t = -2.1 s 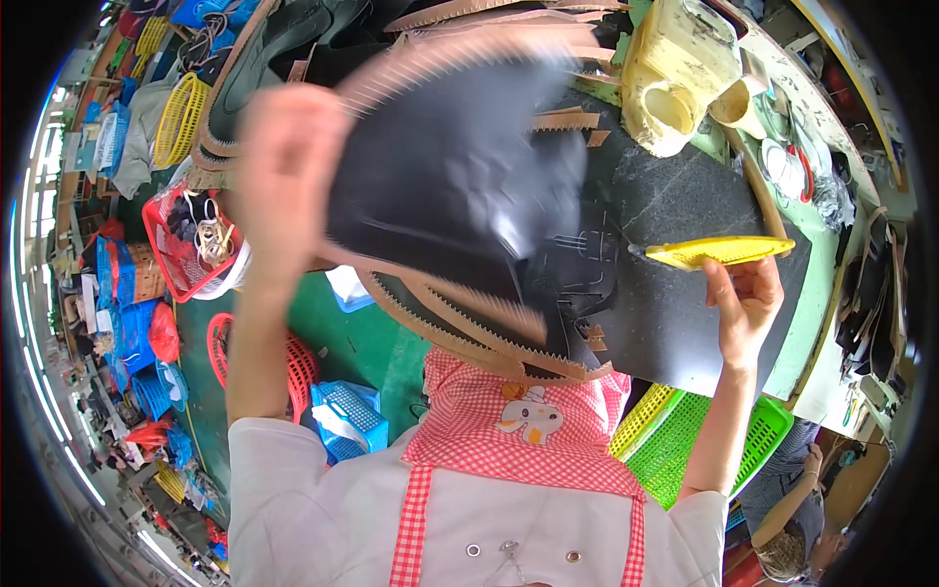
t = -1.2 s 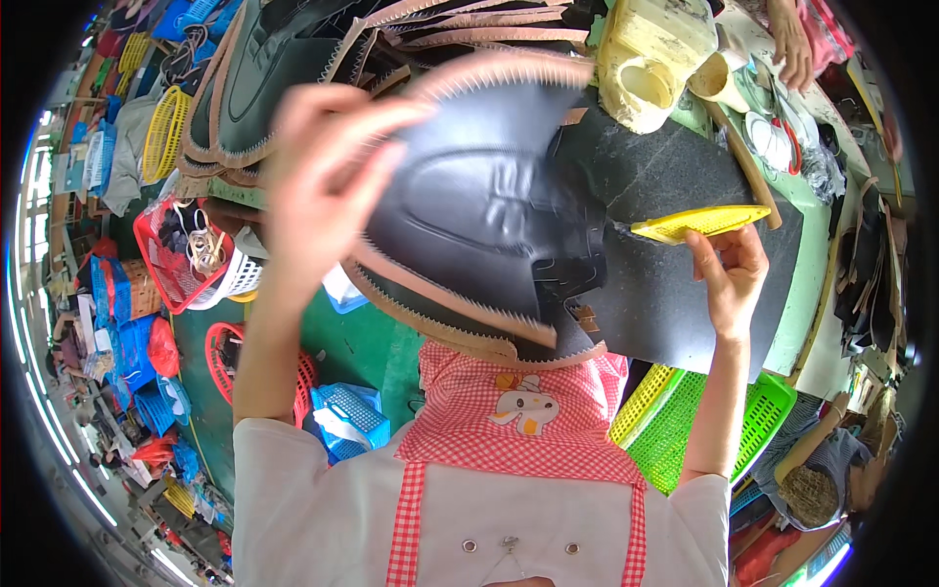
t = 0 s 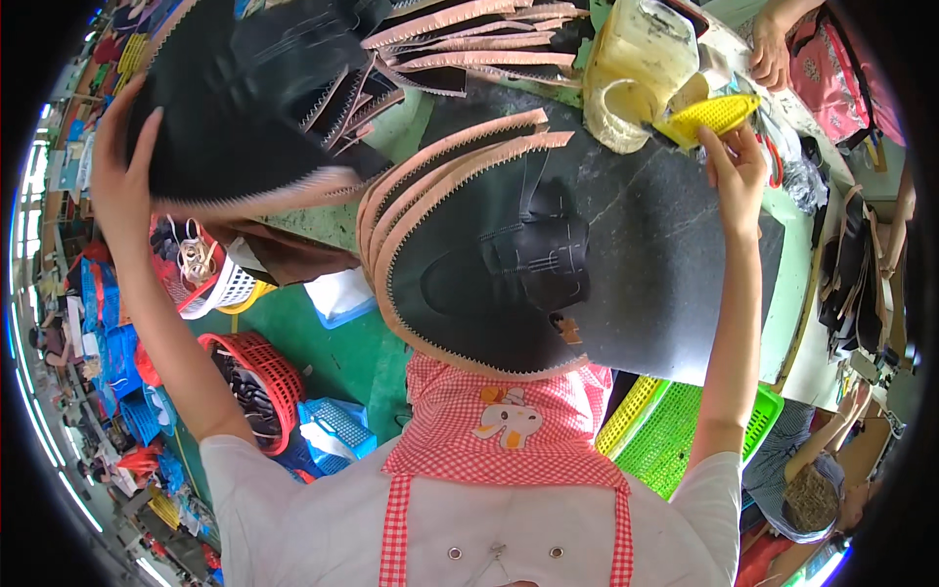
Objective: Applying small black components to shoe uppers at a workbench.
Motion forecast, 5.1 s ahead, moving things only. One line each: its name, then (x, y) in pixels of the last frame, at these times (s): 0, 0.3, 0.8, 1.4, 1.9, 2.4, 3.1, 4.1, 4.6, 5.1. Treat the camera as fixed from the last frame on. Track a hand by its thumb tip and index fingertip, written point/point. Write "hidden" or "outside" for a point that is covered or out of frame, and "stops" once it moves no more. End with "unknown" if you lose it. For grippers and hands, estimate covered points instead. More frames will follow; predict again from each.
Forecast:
yellow glue brush: (709, 117) (625, 242) (655, 240) (632, 247) (658, 243) (657, 215) (586, 235) (596, 252) (671, 246) (613, 242)
black shoe upper with tan trim: hidden hidden hidden (480, 258) (260, 119) hidden hidden hidden hidden hidden
left hand: (153, 93)/(138, 65) (407, 239)/(406, 184) (422, 239)/(413, 185) (418, 229)/(417, 172) (170, 91)/(154, 76) (402, 196)/(389, 173) (352, 159)/(349, 114) (285, 135)/(275, 109) (417, 198)/(404, 186) (296, 145)/(288, 116)
right hand: (701, 131)/(706, 122) (628, 251)/(630, 231) (650, 253)/(653, 237) (631, 259)/(634, 245) (646, 258)/(655, 242) (647, 228)/(656, 215) (595, 247)/(600, 228) (604, 259)/(608, 245) (665, 255)/(675, 245) (610, 254)/(614, 238)

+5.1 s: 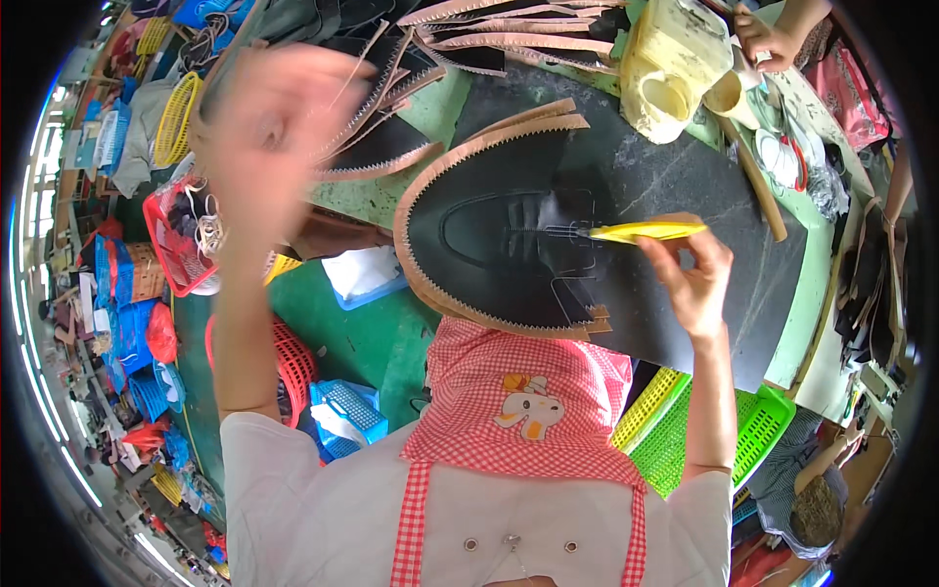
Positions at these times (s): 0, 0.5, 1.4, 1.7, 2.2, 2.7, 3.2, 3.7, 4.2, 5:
yellow glue brush: (646, 230) (694, 224) (696, 217) (703, 225) (727, 240) (750, 251) (621, 206) (644, 195) (753, 155) (672, 84)
black shoe upper with tan trim: hidden hidden (510, 235) (508, 234) (515, 233) outside hidden hidden hidden hidden
black shoe upper with tan trim: hidden hidden hidden hidden hidden (507, 221) (507, 221) (511, 219) (235, 48) hidden
left hand: (334, 110)/(326, 82) (438, 166)/(425, 153) (454, 210)/(448, 174) (453, 211)/(435, 183) (460, 217)/(450, 179) outside (473, 191)/(471, 145) (465, 194)/(448, 147) (159, 59)/(143, 53) (498, 154)/(521, 158)
right hand: (642, 242)/(647, 226) (685, 237)/(695, 223) (686, 228)/(696, 219) (697, 233)/(709, 226) (720, 250)/(732, 245) (742, 254)/(752, 252) (633, 212)/(634, 195) (648, 209)/(651, 191) (740, 164)/(750, 157) (743, 91)/(736, 94)

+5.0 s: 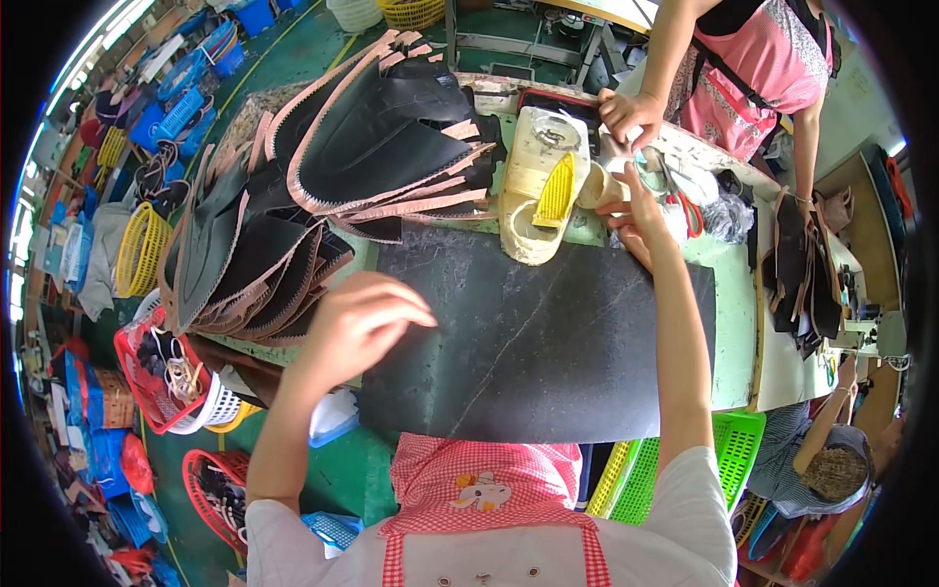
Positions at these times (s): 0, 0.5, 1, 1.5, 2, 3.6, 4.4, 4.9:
yellowish plastic glue jug: (541, 182) (541, 182) (541, 182) (548, 169) (533, 60) (258, 99) stops
cream funnel-shaped cap: (600, 186) (569, 166) (568, 152) (554, 208) (658, 21) (265, 76) stops
red rectangular basket: (161, 374) (161, 374) (161, 374) (161, 374) (161, 374) (161, 374) (163, 419) (247, 483)
bundle of beige straps: (182, 379) (182, 379) (182, 379) (182, 379) (182, 379) (182, 379) (182, 379) (320, 468)
left hand: (401, 318)/(418, 318) (483, 239)/(488, 228) (551, 140)/(562, 140) (526, 245)/(524, 196) (179, 322)/(185, 319) (185, 437)/(192, 440) (186, 449)/(188, 444) (324, 536)/(315, 529)
right hand: (617, 174)/(616, 177) (569, 192)/(566, 157) (548, 179)/(560, 149) (566, 183)/(560, 110) (644, 31)/(576, 31) (369, 383)/(330, 367) (364, 369)/(330, 369) (306, 494)/(276, 485)

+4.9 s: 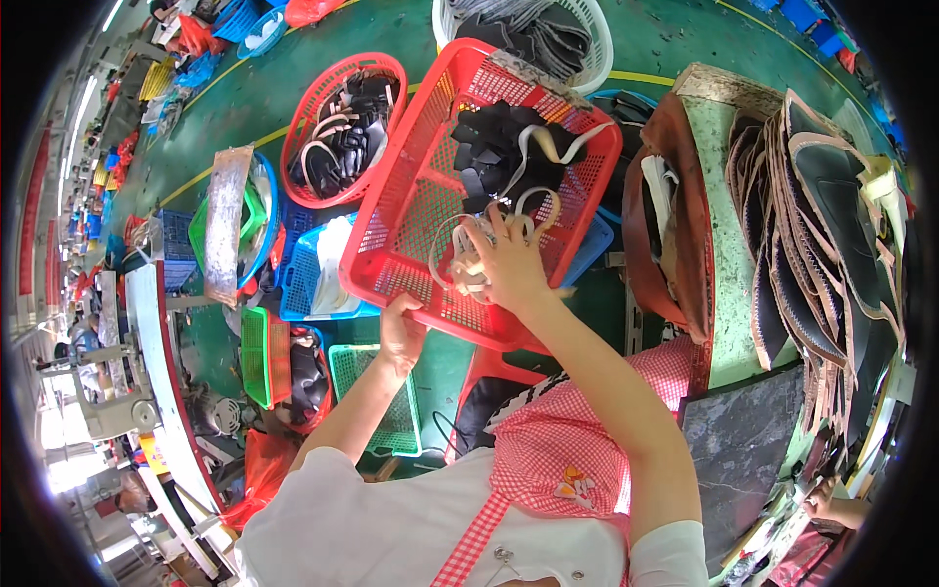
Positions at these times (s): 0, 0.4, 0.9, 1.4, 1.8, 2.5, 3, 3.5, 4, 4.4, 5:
red rectangular basket: (477, 191) (469, 191) (686, 10) (860, 430) (815, 526) (768, 582) outside outside hidden outside (496, 220)
bundle of beige straps: (484, 252) (621, 336) (724, 462) stops
pile of small black pieces: (506, 147) (506, 147) (506, 147) (506, 147) (506, 147) (706, 569) (711, 559) stops
left hand: (414, 300)/(416, 282) (394, 300)/(392, 296) (415, 70)/(444, 46) (857, 343)/(873, 314) (848, 453)/(856, 448) (817, 515)/(818, 512) (818, 541)/(819, 533) (814, 547)/(813, 538) unknown
right hand: (480, 271)/(477, 226) (652, 373)/(669, 321) (725, 475)/(764, 465) (734, 523)/(748, 526) outside (720, 548)/(729, 553) (744, 556)/(750, 561) (741, 557)/(747, 556) (704, 576)/(707, 581) (715, 578)/(724, 575) (726, 561)/(736, 557)

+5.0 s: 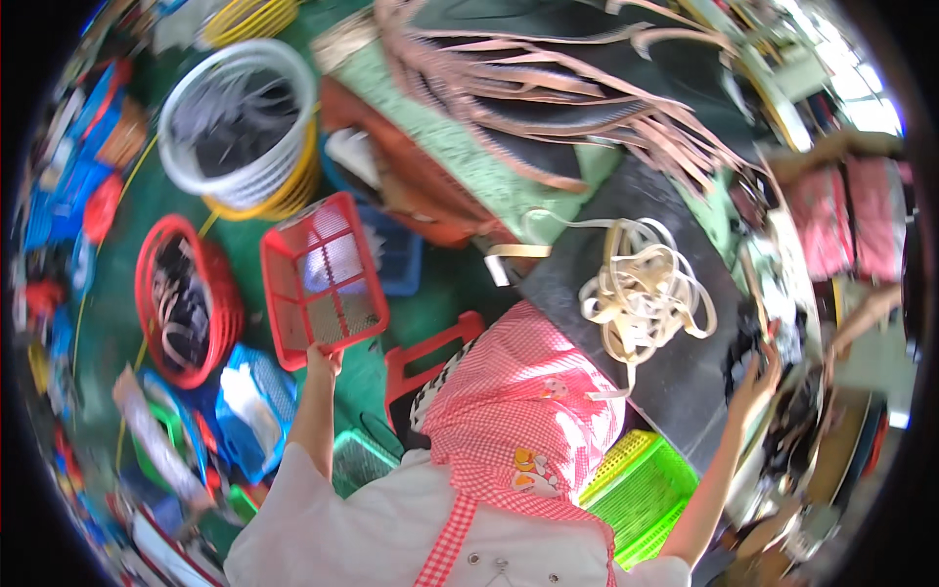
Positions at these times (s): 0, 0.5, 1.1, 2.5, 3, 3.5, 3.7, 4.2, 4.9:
red rectangular basket: (323, 279) (377, 262) stops
bundle of beige straps: (643, 291) (643, 291) (274, 276) (374, 255) stops
stack of black shoe uppers: (528, 81) (528, 81) (528, 81) (452, 76) (447, 71) (459, 59) (434, 75) (396, 78) (777, 250)
left hand: (317, 336)/(323, 340) (462, 240)/(475, 215) (265, 270)/(261, 255) (403, 15)/(386, 21) (396, 17)/(379, 13) (388, 15)/(383, 27) (340, 42)/(345, 56) (249, 48)/(269, 53) (765, 195)/(765, 147)
right hand: (757, 355)/(764, 343) (688, 312)/(687, 291) (585, 322)/(577, 290) (535, 99)/(508, 101) (497, 101)/(499, 86) (523, 68)/(504, 64) (511, 79)/(484, 74) (528, 124)/(513, 81) (773, 308)/(761, 291)

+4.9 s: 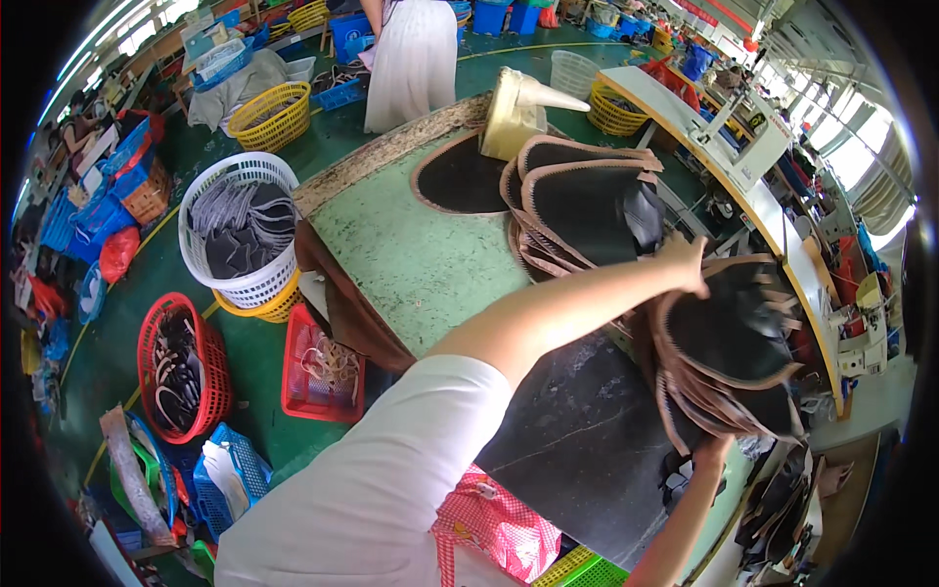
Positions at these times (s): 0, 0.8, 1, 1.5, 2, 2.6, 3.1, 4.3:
stack of black shoe uppers: (729, 349) (699, 345) stops
black shoe upper with tan trim: (462, 176) (462, 176) (459, 172) (362, 86) (531, 440) (535, 422) (538, 412) (523, 413)
small black component: hidden hidden hidden (675, 492) (679, 477) (677, 477) (649, 471) (550, 490)
left hand: (704, 301)/(705, 250) (497, 199)/(505, 187) (451, 215)/(466, 182) (352, 113)/(351, 105) (461, 462)/(490, 474) (490, 459)/(517, 469) (539, 466)/(551, 459) (532, 495)/(525, 485)
right hand: (728, 407)/(716, 392) (739, 470)/(759, 460) (712, 461)/(731, 446) (685, 504)/(691, 493) (668, 489)/(682, 478) (674, 488)/(676, 495) (618, 494)/(636, 489) (567, 495)/(574, 488)

